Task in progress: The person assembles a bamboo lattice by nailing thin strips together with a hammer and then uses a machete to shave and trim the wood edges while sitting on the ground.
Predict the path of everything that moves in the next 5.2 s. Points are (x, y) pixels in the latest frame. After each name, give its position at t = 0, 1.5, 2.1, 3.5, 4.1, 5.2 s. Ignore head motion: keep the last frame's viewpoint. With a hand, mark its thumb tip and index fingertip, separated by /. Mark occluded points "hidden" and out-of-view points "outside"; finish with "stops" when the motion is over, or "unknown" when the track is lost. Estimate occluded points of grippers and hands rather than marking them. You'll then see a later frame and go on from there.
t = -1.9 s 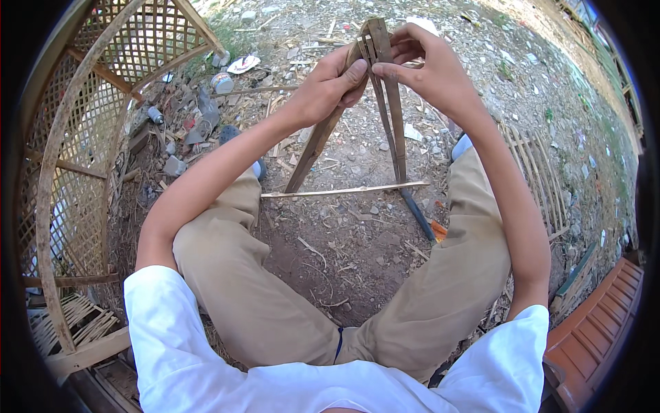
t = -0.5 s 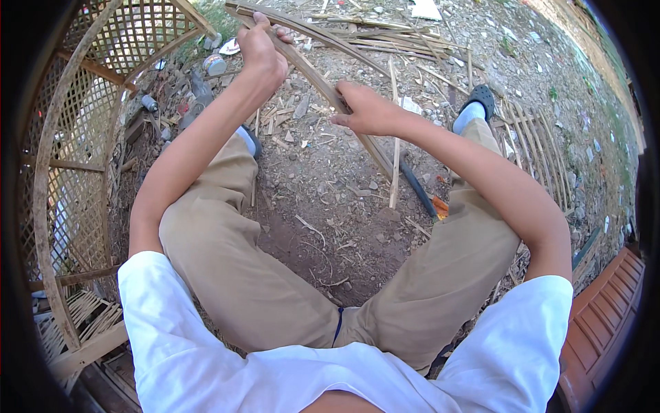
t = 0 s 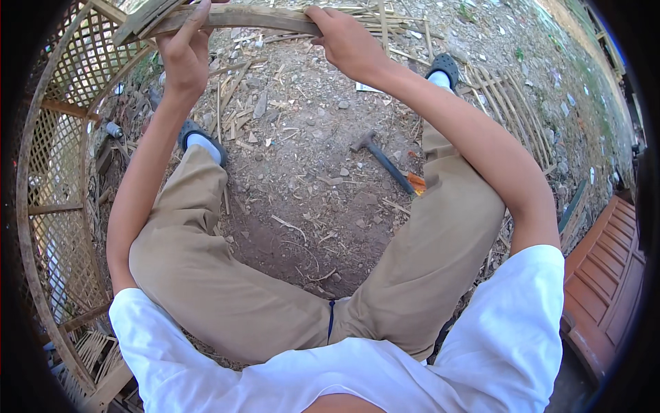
triangular wooden frame: (242, 14) (268, 101) (314, 94) (250, 105) (243, 111) (167, 120)
bamboo slat lattice panel: (507, 119) (507, 119) (507, 119) (506, 132) (535, 111) (335, 117)
left hand: (196, 10)/outside (210, 140)/(256, 134) (256, 169)/(298, 139) (212, 163)/(234, 139) (209, 165)/(231, 139) (166, 123)/(169, 110)
right hand: (321, 38)/(313, 19) (353, 103)/(328, 94) (383, 94)/(360, 87) (523, 192)/(516, 190) (577, 177)/(573, 175) (445, 114)/(438, 114)

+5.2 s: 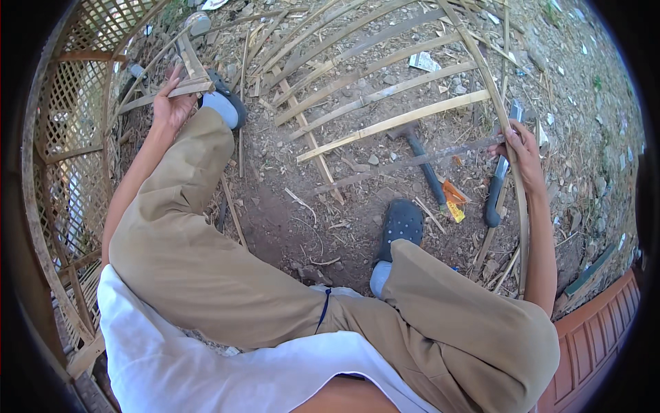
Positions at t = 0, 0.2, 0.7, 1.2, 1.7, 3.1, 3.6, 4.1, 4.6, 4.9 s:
triangular wooden frame: (184, 72) (189, 72) (206, 57) (197, 66) (211, 68) (248, 61) (250, 64) (151, 185) hidden hidden
bamboo slat lattice panel: (382, 88) (374, 83) (371, 82) (401, 73) (393, 66) stops
left hand: (181, 77)/(188, 60) (185, 77)/(192, 62) (208, 68)/(217, 46) (200, 70)/(210, 50) (203, 68)/(213, 49) (208, 59)/(217, 43) stops
right hand: (511, 130)/(502, 125) (487, 121)/(480, 120) (478, 121)/(476, 127) (497, 136)/(492, 143) (347, 63)/(348, 59) (283, 55)/(283, 48) (278, 60)/(281, 56) (284, 146)/(281, 142) (267, 141)/(265, 135) (266, 125)/(259, 116)

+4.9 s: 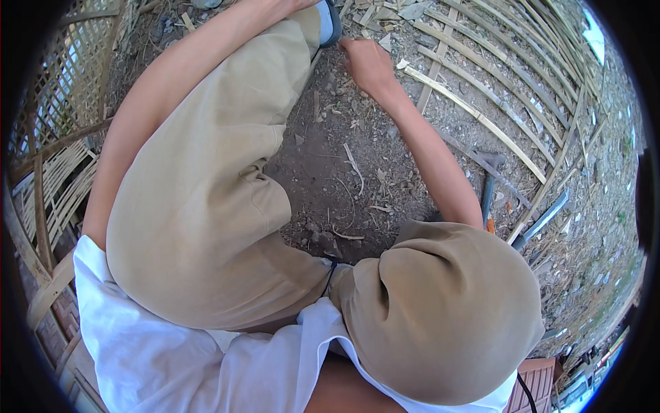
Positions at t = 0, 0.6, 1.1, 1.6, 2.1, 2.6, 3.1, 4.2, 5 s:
triangular wooden frame: hidden hidden hidden hidden hidden outside (549, 176) (547, 284) (537, 278)
left hand: outside outside outside outside outside (408, 28)/outside (482, 181)/(483, 163) (317, 121)/(316, 106) (399, 148)/(394, 139)
right hand: (349, 61)/(345, 46) (404, 53)/(398, 49) (415, 39)/(414, 33) (379, 39)/(380, 34) (404, 114)/(402, 103) (504, 197)/(503, 192) (489, 196)/(483, 179) (540, 261)/(541, 254) (478, 244)/(483, 240)

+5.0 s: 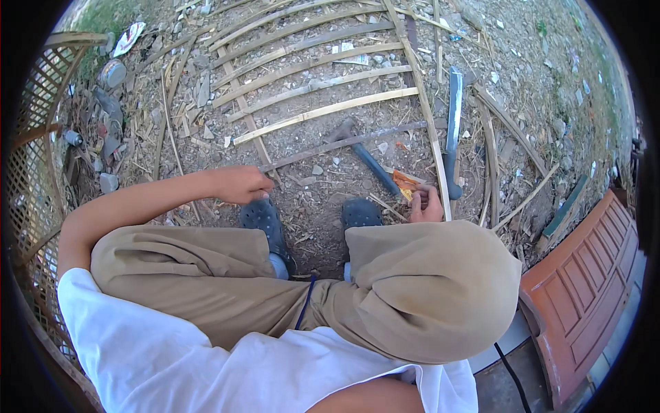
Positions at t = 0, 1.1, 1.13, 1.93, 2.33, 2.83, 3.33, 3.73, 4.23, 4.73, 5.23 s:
bamboo slat lattice panel: (320, 74) (320, 74) (320, 74) (320, 74) (320, 74) (319, 74) (313, 69) (315, 72) (304, 60) (302, 57) (289, 57)
dark-handled hammer: (367, 159) (367, 159) (367, 159) (367, 159) (367, 159) (358, 152) (359, 170) (447, 194) (473, 179) (468, 192) (468, 192)
machete: (453, 132) (453, 132) (453, 132) (453, 132) (453, 132) (453, 132) (453, 132) (453, 132) (453, 132) (449, 135) (432, 158)
left hand: (263, 198)/(257, 194) (287, 205)/(292, 201) (289, 204)/(294, 201) (287, 196)/(292, 193) (295, 188)/(299, 182) (288, 183)/(303, 172) (281, 170)/(297, 154) (277, 165)/(294, 153) (254, 154)/(272, 145) (253, 150)/(268, 140) (270, 151)/(258, 141)
right hand: (415, 194)/(417, 186) (391, 263)/(391, 260) (389, 266)/(390, 264) (372, 177)/(381, 164) (419, 160)/(429, 156) (365, 167)/(368, 158) (364, 185)/(374, 177) (437, 211)/(441, 210) (464, 191)/(475, 191) (435, 166)/(444, 165) (414, 174)/(422, 176)

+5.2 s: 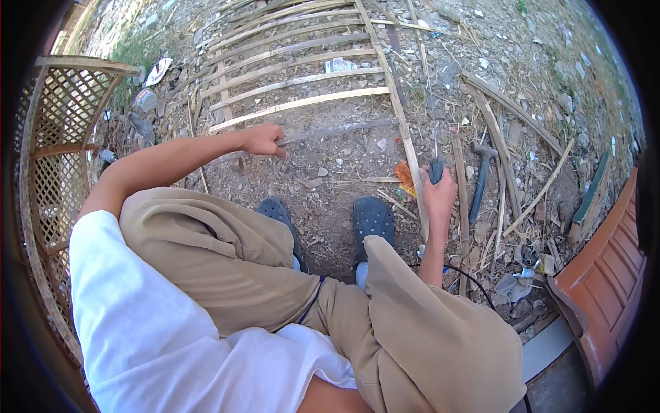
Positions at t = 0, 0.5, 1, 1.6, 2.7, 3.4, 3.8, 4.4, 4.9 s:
bamboo slat lattice panel: (299, 78) (294, 83) (271, 69) (265, 77) (284, 96) (285, 96) (277, 98) (263, 101) (263, 103)
machete: (435, 150) (410, 138) (401, 102) (394, 57) (389, 122) (383, 129) (388, 130) (380, 128) (380, 130)
left hand: (283, 156)/(273, 149) (296, 146)/(277, 158) (276, 139)/(265, 148) (296, 123)/(282, 149) (333, 146)/(322, 158) (319, 147)/(316, 156) (308, 149)/(304, 159) (291, 159)/(283, 163) (290, 160)/(283, 161)
right hand: (422, 170)/(432, 172) (411, 184)/(424, 182) (407, 150)/(419, 146) (402, 93)/(417, 85) (384, 144)/(381, 155) (377, 152)/(373, 161) (370, 158)/(374, 162) stops

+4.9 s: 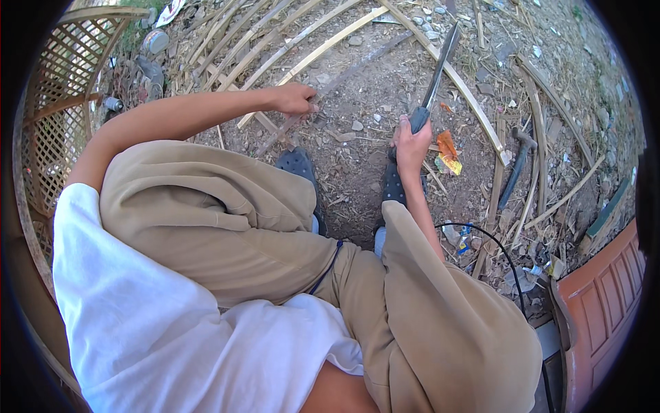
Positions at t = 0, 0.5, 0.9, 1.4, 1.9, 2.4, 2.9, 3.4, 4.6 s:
bamboo slat lattice panel: (291, 43) (289, 36) (285, 34) (288, 36) (296, 35) (315, 37) (310, 44) (311, 45) (316, 43)
machete: (430, 93) (432, 87) (430, 86) (428, 87) (427, 86) (430, 83) (426, 82) (429, 86) (432, 79)
left hand: (316, 109)/(308, 109) (308, 108)/(297, 103) (311, 99)/(294, 102) (311, 103)/(294, 102) (310, 105)/(300, 104) (325, 104)/(317, 95) (427, 34)/(429, 22) (431, 30)/(434, 25) (430, 24)/(427, 20)
right hand: (404, 116)/(408, 120) (405, 117)/(409, 119) (403, 116)/(407, 118) (402, 118)/(405, 119) (402, 110)/(402, 117) (406, 108)/(404, 114) (404, 108)/(403, 115) (408, 115)/(402, 125) (407, 102)/(404, 111)

